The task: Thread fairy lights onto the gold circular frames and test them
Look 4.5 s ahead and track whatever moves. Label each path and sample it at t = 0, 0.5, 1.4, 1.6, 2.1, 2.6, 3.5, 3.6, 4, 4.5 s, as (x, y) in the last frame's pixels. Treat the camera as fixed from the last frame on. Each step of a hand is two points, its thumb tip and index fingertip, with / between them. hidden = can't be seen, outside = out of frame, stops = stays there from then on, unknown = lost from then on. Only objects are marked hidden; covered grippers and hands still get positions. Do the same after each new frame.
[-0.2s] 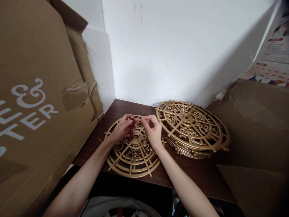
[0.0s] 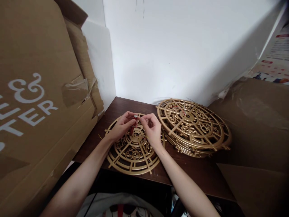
small red-handled tool: (133, 126) (131, 128) (128, 130) (126, 125) (125, 124) (124, 125) (124, 124) (124, 124) (124, 124) (121, 126)
left hand: (137, 121)/(137, 117) (138, 123)/(138, 117) (136, 120)/(134, 117) (131, 115)/(128, 111) (128, 113)/(125, 111) (128, 113)/(125, 111) (127, 113)/(124, 111) stops
right hand: (142, 119)/(141, 120) (141, 118)/(142, 120) (145, 119)/(141, 117) (142, 125)/(134, 125) (139, 130)/(138, 130) (136, 129)/(138, 128) (137, 121)/(138, 123) (138, 120)/(139, 122) (139, 120)/(136, 120) (135, 123)/(132, 124)

